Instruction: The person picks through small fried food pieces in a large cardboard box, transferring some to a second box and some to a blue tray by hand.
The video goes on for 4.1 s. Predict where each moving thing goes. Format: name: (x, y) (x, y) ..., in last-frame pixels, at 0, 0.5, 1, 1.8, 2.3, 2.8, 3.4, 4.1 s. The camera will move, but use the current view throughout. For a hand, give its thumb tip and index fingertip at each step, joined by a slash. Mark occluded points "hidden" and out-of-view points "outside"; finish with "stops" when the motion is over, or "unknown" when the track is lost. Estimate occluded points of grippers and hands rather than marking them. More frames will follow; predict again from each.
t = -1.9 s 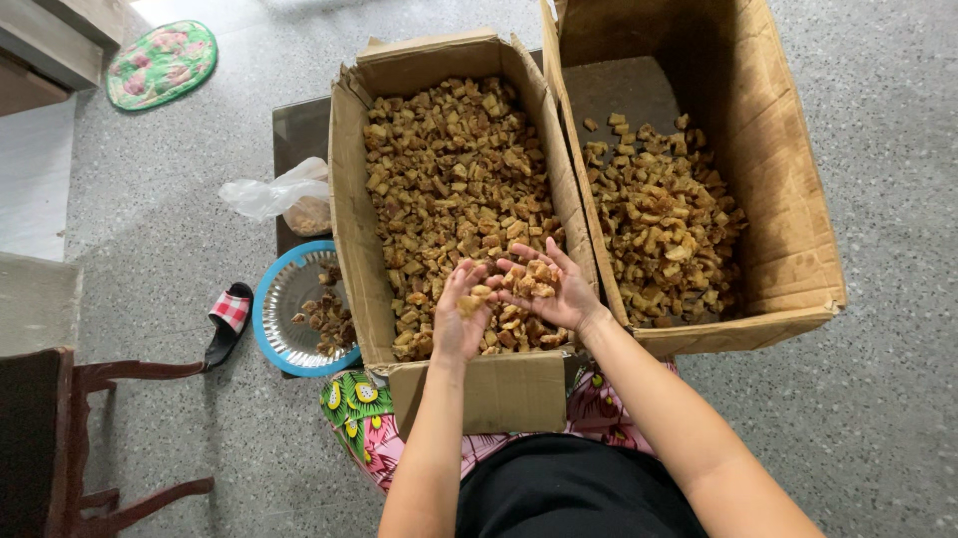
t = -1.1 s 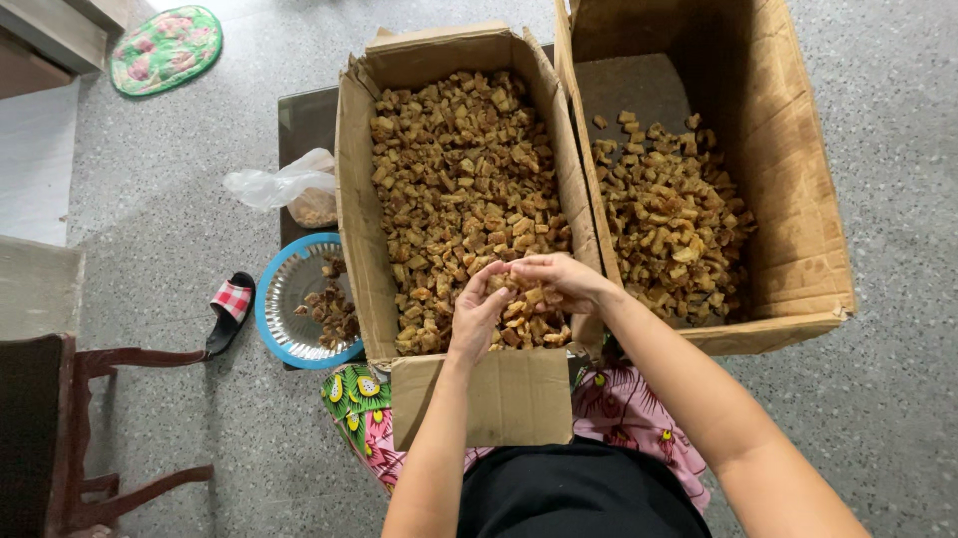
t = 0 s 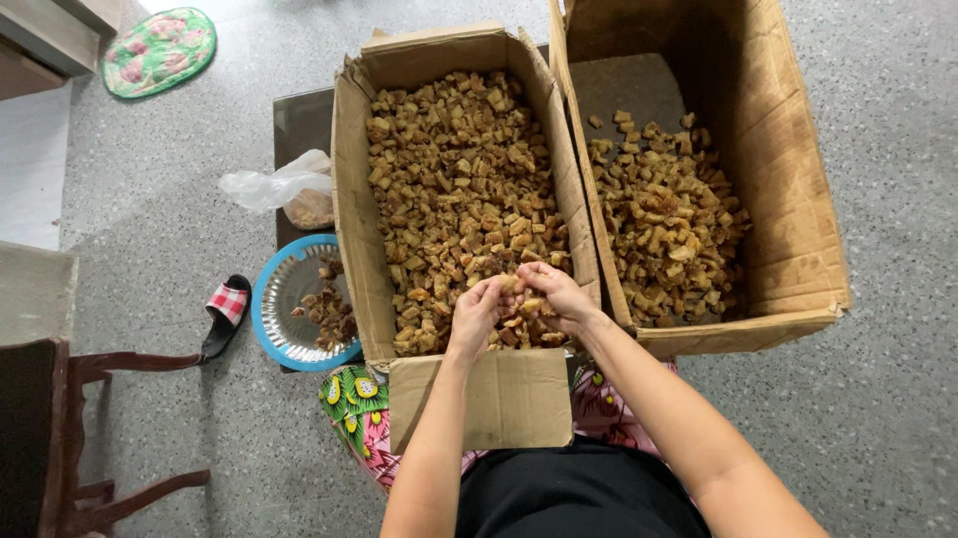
handful of fried food pieces: (516, 293) (514, 294) (514, 295) (568, 250) hidden hidden hidden hidden
left hand: (494, 282)/(506, 275) (495, 282)/(501, 274) (463, 276)/(469, 265) (440, 289)/(438, 276) (546, 310)/(545, 280) (471, 314)/(460, 282) (470, 301)/(457, 282) (477, 281)/(470, 269)
right hand: (525, 264)/(520, 270) (510, 276)/(503, 277) (524, 266)/(510, 268) (574, 218)/(567, 223) (680, 152)/(717, 148) (537, 253)/(535, 240) (491, 290)/(486, 253) (535, 248)/(504, 246)

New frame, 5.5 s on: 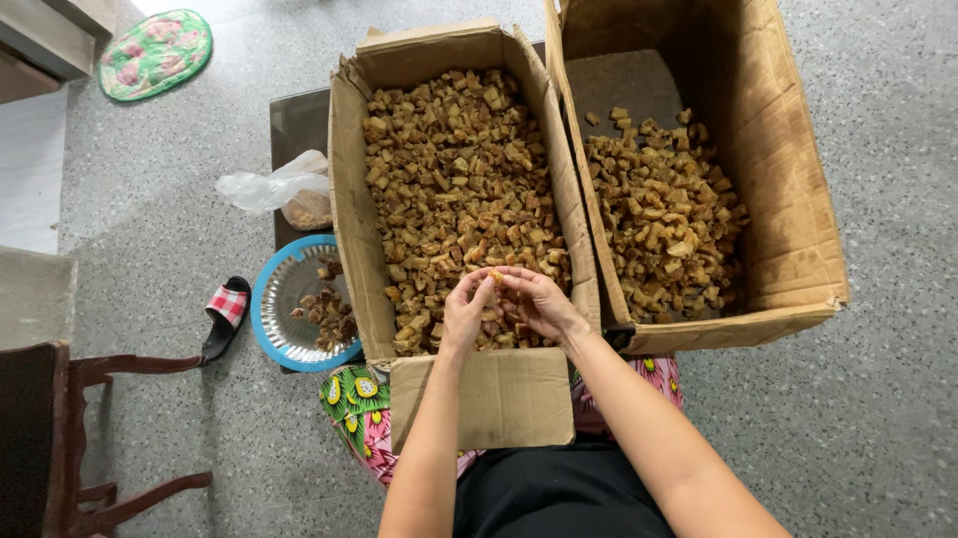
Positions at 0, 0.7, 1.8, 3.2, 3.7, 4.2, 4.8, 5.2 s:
handful of fried food pieces: (506, 293) (527, 279) (524, 285) (519, 280) (516, 282) (508, 294) (512, 284) (511, 303)
left hand: (489, 280)/(493, 272) (491, 282)/(488, 264) (505, 270)/(510, 260) (448, 264)/(459, 255) (497, 285)/(494, 270) (488, 278)/(480, 280) (493, 279)/(492, 277) (496, 278)/(487, 272)
right hand: (508, 276)/(495, 269) (537, 264)/(522, 255) (567, 246)/(510, 250) (543, 252)/(505, 251) (536, 253)/(498, 257) (504, 280)/(497, 281) (530, 261)/(502, 272) (503, 286)/(498, 283)

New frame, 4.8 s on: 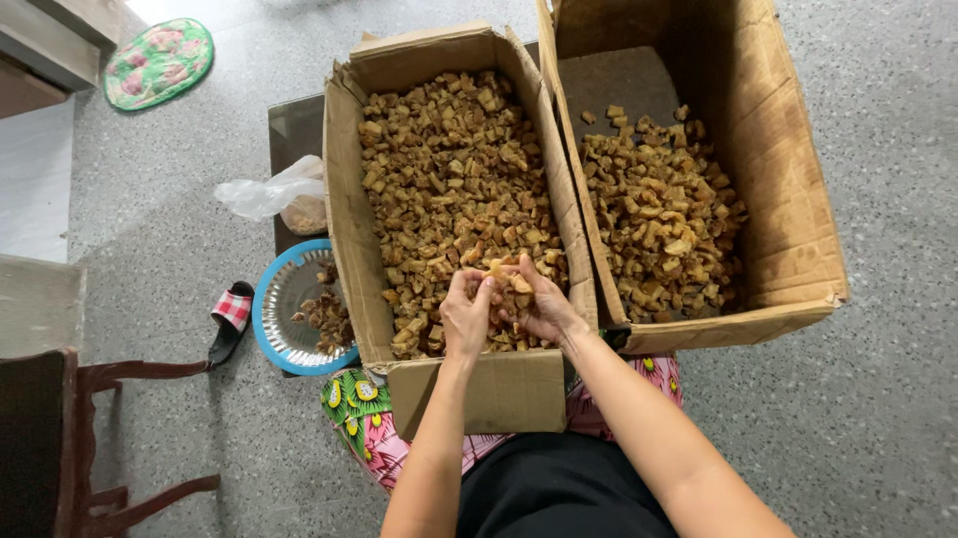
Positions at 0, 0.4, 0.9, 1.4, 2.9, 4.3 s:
handful of fried food pieces: (510, 284) (510, 303) (509, 293) (522, 281) (528, 278) hidden
left hand: (491, 280)/(490, 277) (494, 279)/(485, 273) (459, 284)/(461, 276) (497, 284)/(506, 269) (458, 270)/(458, 261) (398, 296)/(379, 287)
right hand: (527, 260)/(501, 272) (502, 286)/(496, 283) (512, 277)/(500, 269) (542, 256)/(513, 259) (544, 245)/(522, 252) (412, 256)/(418, 213)

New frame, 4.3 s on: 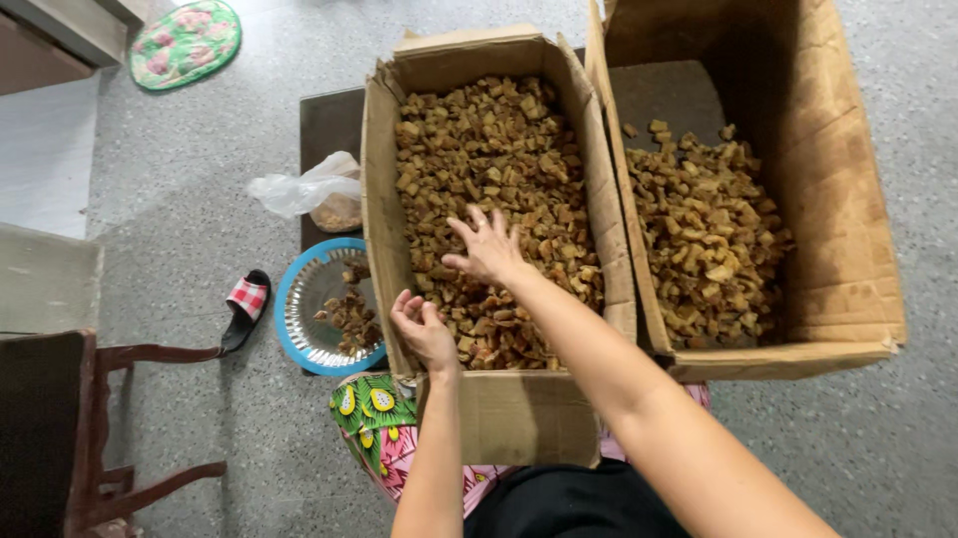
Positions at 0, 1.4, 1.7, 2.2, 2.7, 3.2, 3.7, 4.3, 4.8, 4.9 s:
handful of fried food pieces: hidden (542, 289) (539, 292) (531, 299) (535, 300) (569, 290) (553, 294) stops
left hand: (428, 302)/(409, 292) (516, 299)/(509, 275) (513, 299)/(514, 282) (496, 297)/(496, 289) (496, 280)/(501, 266) (520, 307)/(528, 271) (509, 330)/(498, 306) (535, 272)/(541, 265) (521, 302)/(517, 284) (518, 293)/(514, 284)
right hand: (446, 262)/(453, 218) (577, 274)/(542, 266) (566, 283)/(540, 263) (559, 271)/(531, 265) (563, 271)/(526, 265) (590, 270)/(574, 261) (574, 274)/(563, 263) (570, 267)/(545, 260) stops

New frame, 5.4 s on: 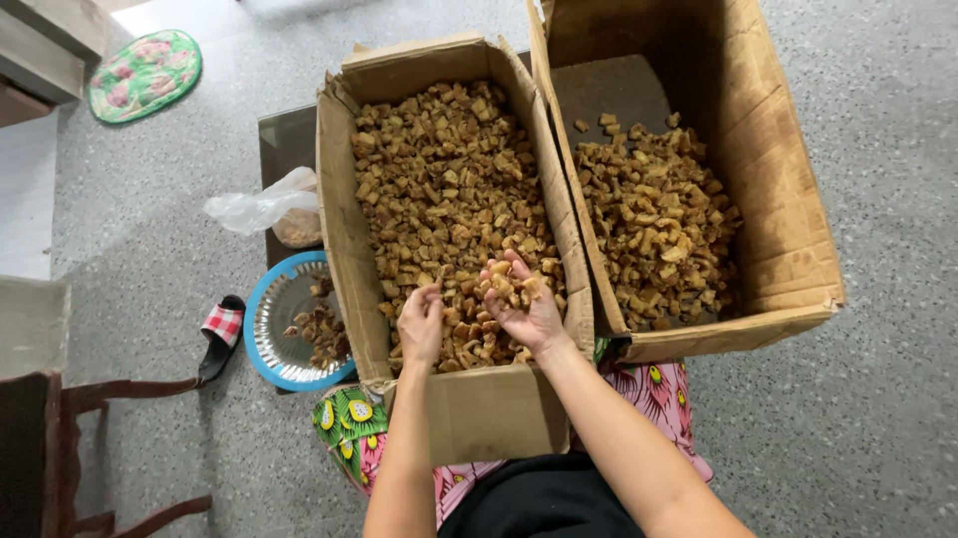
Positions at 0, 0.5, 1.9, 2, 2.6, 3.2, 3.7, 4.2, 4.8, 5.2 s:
handful of fried food pieces: (510, 287) (676, 182) hidden hidden hidden hidden hidden hidden hidden hidden
left hand: (432, 292)/(432, 280) (425, 294)/(410, 280) (480, 274)/(491, 262) (488, 274)/(499, 259) (516, 331)/(523, 310) (432, 276)/(449, 261) (437, 281)/(449, 268) (447, 298)/(452, 278) (312, 318)/(296, 300) (306, 339)/(282, 328)
right hand: (518, 259)/(508, 251) (722, 148)/(682, 153) (524, 261)/(491, 263) (527, 258)/(489, 262) (534, 257)/(501, 261) (531, 263)/(513, 260) (523, 261)/(497, 262) (507, 267)/(474, 272) (513, 268)/(490, 279) (511, 272)/(489, 278)

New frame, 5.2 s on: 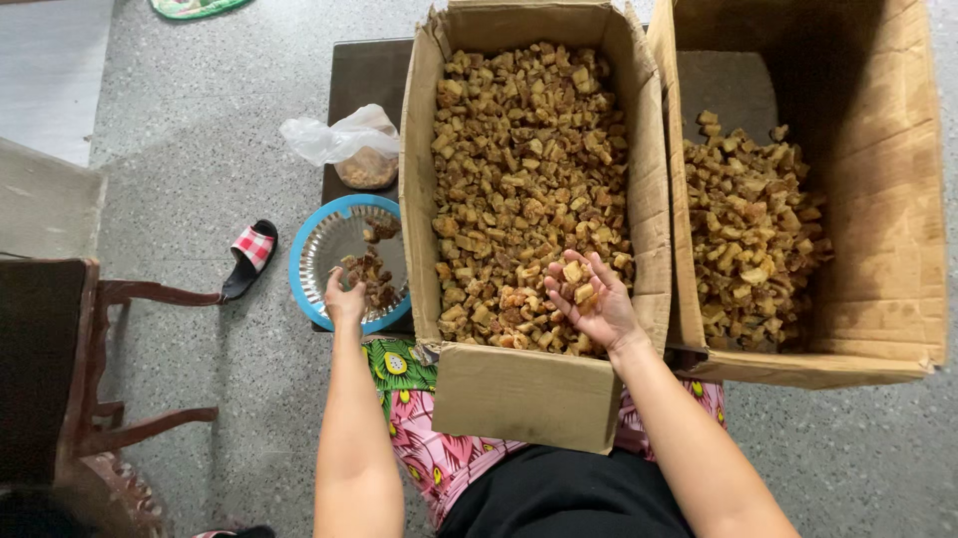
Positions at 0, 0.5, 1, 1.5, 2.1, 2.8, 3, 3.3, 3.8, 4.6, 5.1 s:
handful of fried food pieces: (578, 284) (603, 278) (599, 272) (589, 274) (579, 277) (580, 289) (577, 289) (573, 283) (587, 272) (579, 281) (590, 275)
left hand: (360, 274)/(338, 258) (572, 325)/(547, 265) (543, 300)/(539, 257) (561, 262)/(565, 234) (555, 260)/(555, 246) (572, 273)/(566, 252) (555, 255)/(559, 250) (523, 248)/(534, 238) (560, 247)/(566, 232) (551, 239)/(555, 232) (583, 296)/(592, 276)
right hand: (597, 254)/(570, 255) (632, 251)/(608, 246) (631, 245)/(603, 241) (621, 245)/(582, 236) (595, 253)/(570, 250) (582, 260)/(567, 262) (576, 266)/(564, 265) (588, 260)/(568, 251) (611, 250)/(576, 236) (603, 253)/(564, 242) (610, 250)/(576, 236)

